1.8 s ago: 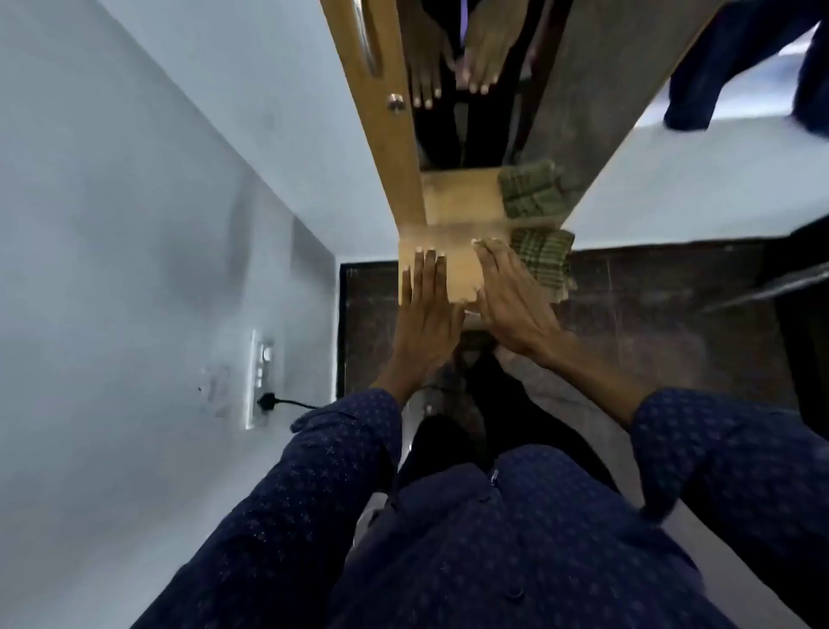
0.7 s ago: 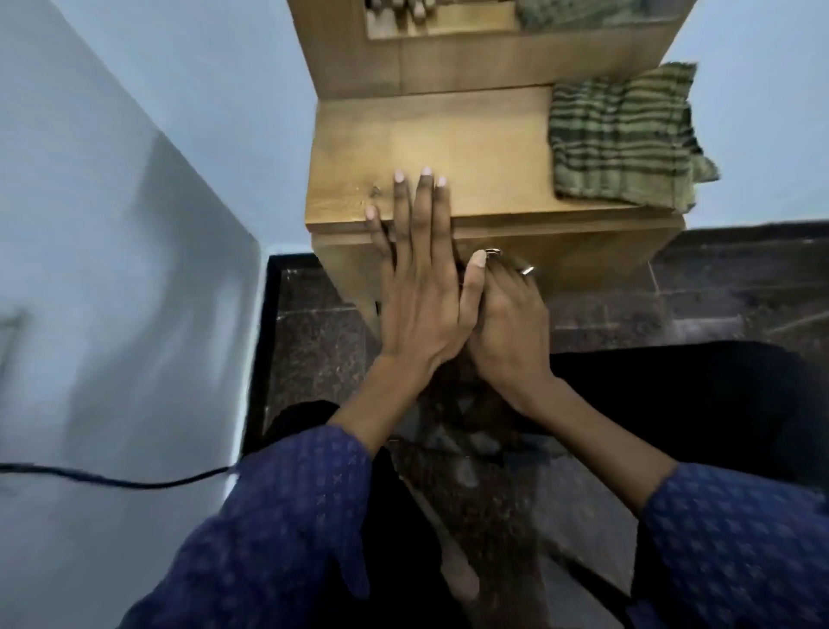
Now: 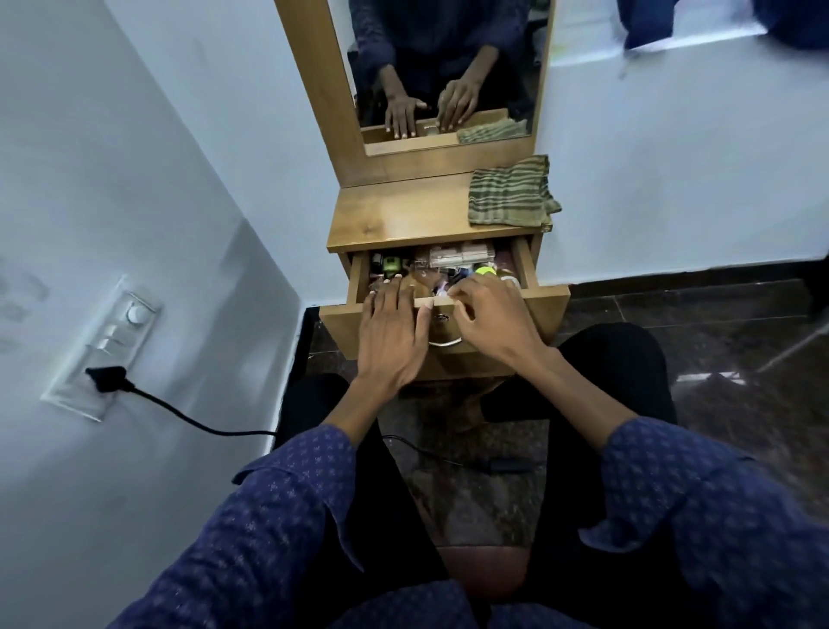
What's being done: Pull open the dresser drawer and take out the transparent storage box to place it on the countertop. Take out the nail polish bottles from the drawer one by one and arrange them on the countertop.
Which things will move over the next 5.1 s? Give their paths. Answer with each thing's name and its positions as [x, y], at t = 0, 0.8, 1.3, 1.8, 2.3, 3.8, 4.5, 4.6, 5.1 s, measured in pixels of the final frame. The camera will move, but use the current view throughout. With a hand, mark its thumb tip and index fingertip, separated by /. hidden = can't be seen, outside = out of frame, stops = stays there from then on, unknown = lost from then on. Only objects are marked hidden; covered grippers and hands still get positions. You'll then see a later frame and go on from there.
wooden dresser drawer: [443, 296] [446, 330] stops
transparent storage box: [461, 255] [461, 255] [459, 281] [459, 281] [454, 282] [360, 192] [366, 196] stops
left hand: [424, 300]/[408, 288] [426, 289]/[412, 287] [447, 299]/[433, 283] [445, 314]/[438, 286] [451, 306]/[436, 283] [333, 207]/[336, 200] [366, 241]/[365, 232] [389, 264]/[386, 264] [409, 297]/[393, 286]
right hand: [459, 304]/[453, 297] [445, 318]/[450, 327] [501, 276]/[500, 275] [486, 282]/[495, 277] [473, 292]/[491, 272] [379, 212]/[391, 195] [402, 244]/[403, 239] [410, 270]/[412, 269] [416, 319]/[427, 300]

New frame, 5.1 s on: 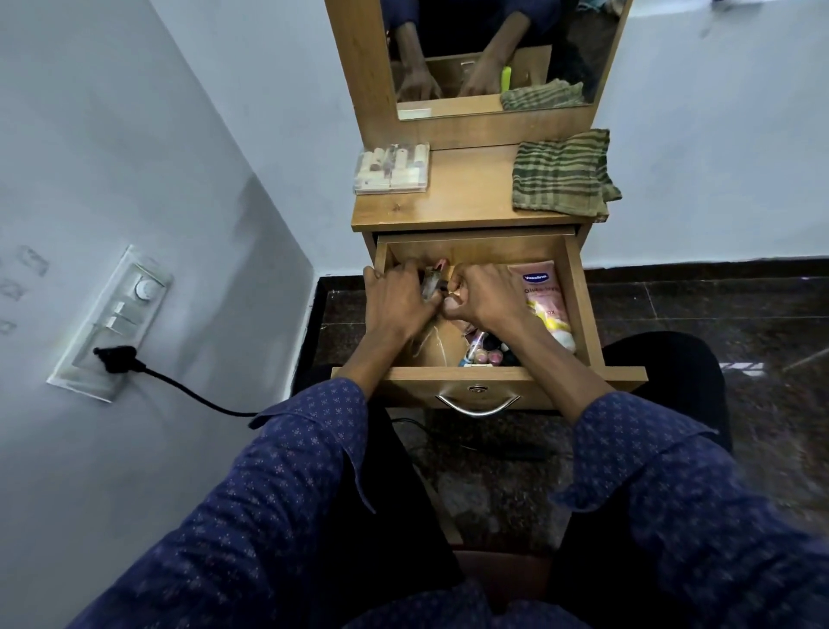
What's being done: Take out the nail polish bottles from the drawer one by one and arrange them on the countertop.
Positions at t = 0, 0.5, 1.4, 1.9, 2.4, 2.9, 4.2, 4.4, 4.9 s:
clear glass bottle with red cap: [433, 280] [414, 255] [382, 178] [369, 174] stops
pink glass bottle: [453, 301] [451, 281] [445, 286] [444, 287] [448, 289] [447, 288] [459, 269] stops
metallic pink bottle cap: [397, 306] [397, 306] [397, 306] [397, 306] hidden hidden [445, 228] [443, 230] [443, 236]
left hand: [438, 287]/[421, 273] [418, 268]/[410, 249] [388, 190]/[371, 166] [381, 200]/[357, 183] [393, 299]/[406, 285] [403, 305]/[408, 283] [452, 241]/[446, 221] [447, 235]/[441, 225] [439, 232]/[452, 218]
right hand: [444, 312]/[457, 291] [444, 297]/[453, 277] [441, 297]/[448, 270] [441, 295]/[450, 268] [442, 305]/[450, 278] [437, 292]/[448, 266] [449, 260]/[456, 237] [446, 264]/[454, 240] [438, 265]/[448, 243]

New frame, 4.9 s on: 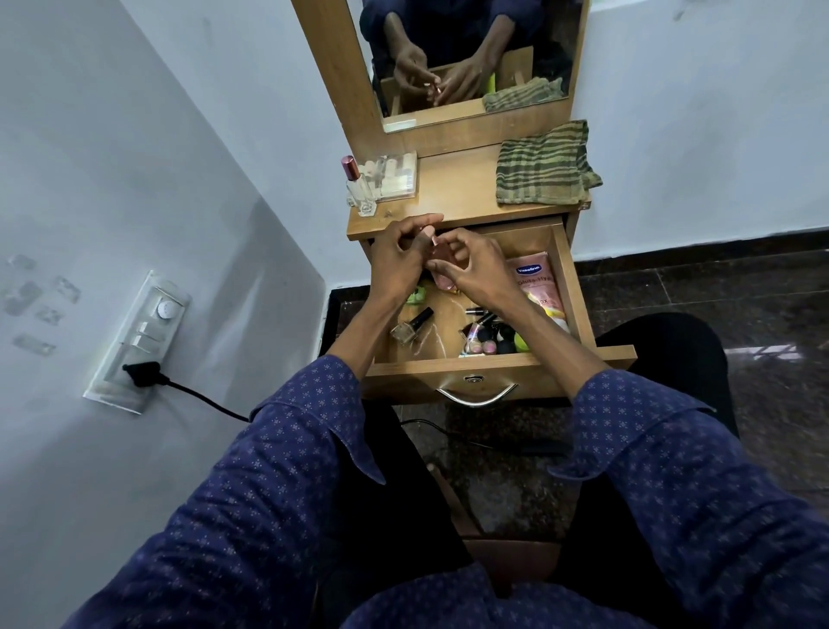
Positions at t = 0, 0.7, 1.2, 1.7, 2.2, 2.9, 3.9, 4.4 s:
pink glass bottle: [444, 268] [433, 271] [384, 193] [373, 188] [371, 179] stops
metallic pink bottle cap: [430, 236] [427, 240] [380, 166] [370, 164] stops
green nail polish bottle: [416, 294] [416, 294] [416, 294] [416, 294] [417, 285] [419, 272] [361, 216] [357, 212]
orange nail polish bottle: [447, 283] [447, 283] [447, 283] [447, 283] [447, 283] [442, 281] [376, 210] [370, 210]
left hand: [426, 232]/[438, 218] [426, 234]/[435, 243] [360, 206]/[368, 206] [385, 264]/[392, 247] [420, 275]/[415, 276] [421, 275]/[412, 282] [353, 206]/[351, 194] [348, 206]/[348, 190]
right hand: [428, 264]/[438, 243] [427, 270]/[437, 251] [376, 194]/[392, 181] [374, 193]/[382, 175] [414, 245]/[422, 249] [440, 286]/[451, 281] [375, 203]/[374, 193] [369, 201]/[373, 194]

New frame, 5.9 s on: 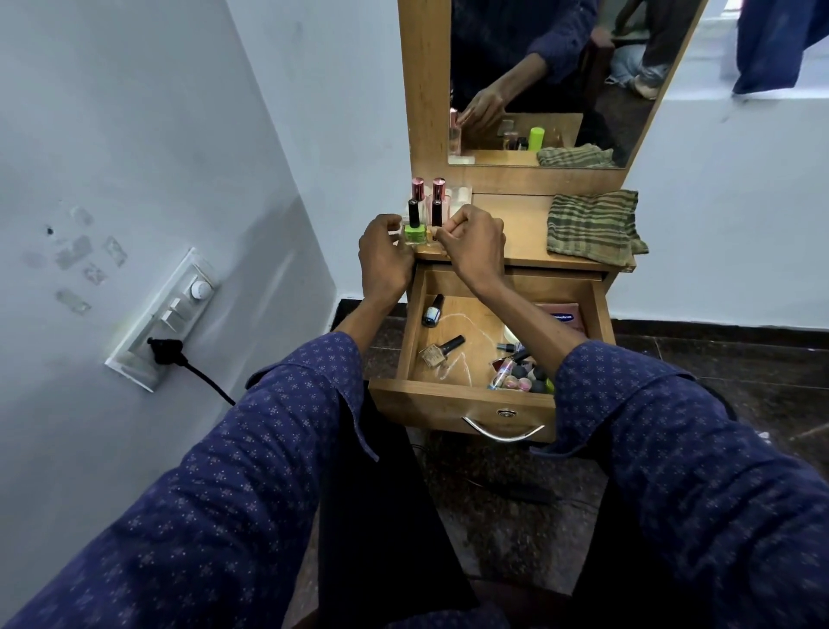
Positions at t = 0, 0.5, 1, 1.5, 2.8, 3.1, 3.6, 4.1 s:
gold glitter nail polish bottle: [438, 353] [439, 353] [448, 353] [472, 325] [462, 208] stops
black nail polish bottle with white label: [433, 311] [435, 311] [442, 312] [448, 314] [453, 232] stops
left hand: [407, 246]/[398, 223] [432, 312]/[439, 301] [444, 310]/[436, 306] [447, 307]/[437, 304] [459, 249]/[445, 235] [456, 252]/[443, 239] [489, 296]/[475, 289] [506, 371]/[506, 355]
right hand: [438, 232]/[446, 234] [471, 344]/[460, 339] [458, 352]/[461, 340] [476, 316]/[474, 312] [460, 209]/[464, 205] [464, 214]/[465, 202] [488, 271]/[484, 264] [531, 339]/[525, 336]

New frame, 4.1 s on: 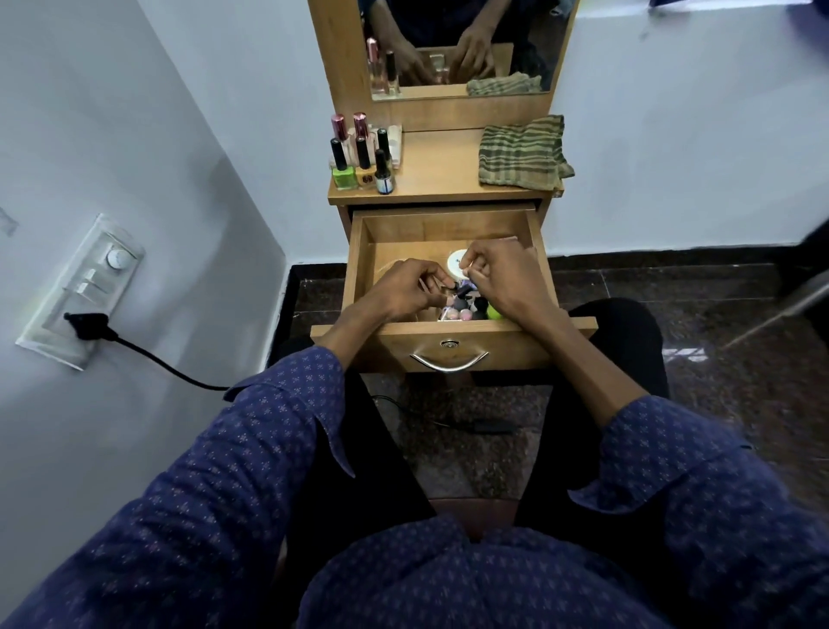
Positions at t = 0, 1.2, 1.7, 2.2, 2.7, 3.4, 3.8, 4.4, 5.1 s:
blue lip balm tube: [448, 303] [432, 286] [430, 285] [426, 261] [421, 152] [409, 126] [408, 124] [406, 114] [406, 114]
yellow lip balm tube: hidden hidden hidden [450, 273] [447, 148] [420, 113] stops
left hand: [449, 306]/[448, 291] [425, 263]/[434, 265] [424, 266]/[432, 265] [418, 244]/[418, 241] [427, 139]/[426, 129] [404, 98]/[406, 104] [400, 87]/[406, 92] [452, 221]/[458, 212] [449, 305]/[449, 295]
right hand: [470, 272]/[463, 270] [442, 313]/[450, 307] [446, 317]/[450, 308] [454, 263]/[467, 249] [447, 142]/[454, 118] [419, 101]/[417, 88] [422, 110]/[424, 87] [466, 212]/[465, 203] [478, 274]/[473, 271]

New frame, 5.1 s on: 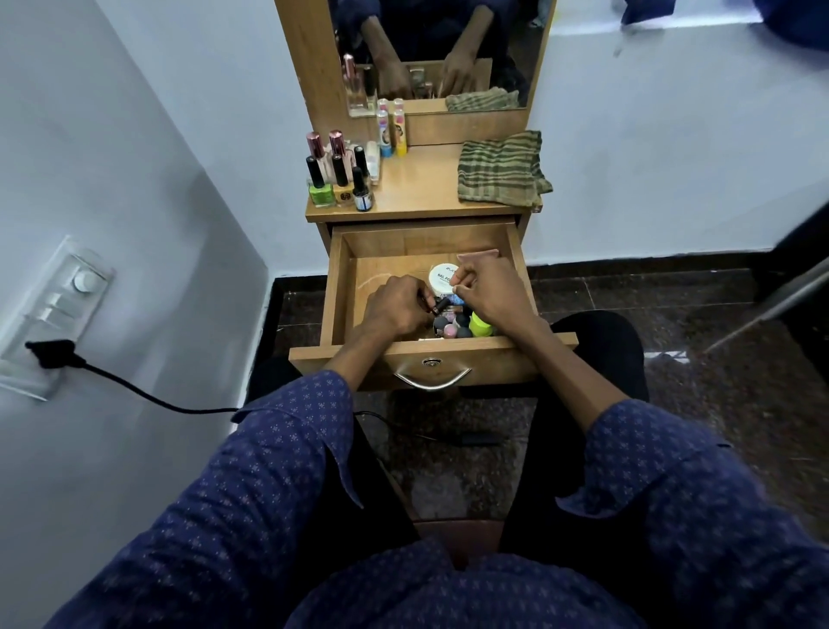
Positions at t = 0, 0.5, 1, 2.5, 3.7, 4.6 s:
dark red nail polish bottle: [433, 307] [406, 275] [406, 272] [389, 148] hidden [385, 155]
small blue glass bottle: [453, 300] [446, 302] [435, 299] [407, 136] hidden [398, 149]
left hand: [431, 321]/[431, 311] [413, 282]/[404, 273] [410, 274]/[405, 268] [385, 144]/[388, 145] [408, 154]/[410, 133] [435, 321]/[445, 310]
right hand: [459, 290]/[454, 287] [446, 295]/[435, 290] [440, 295]/[436, 293] [414, 129]/[414, 127] [418, 166]/[419, 159] [454, 331]/[455, 314]

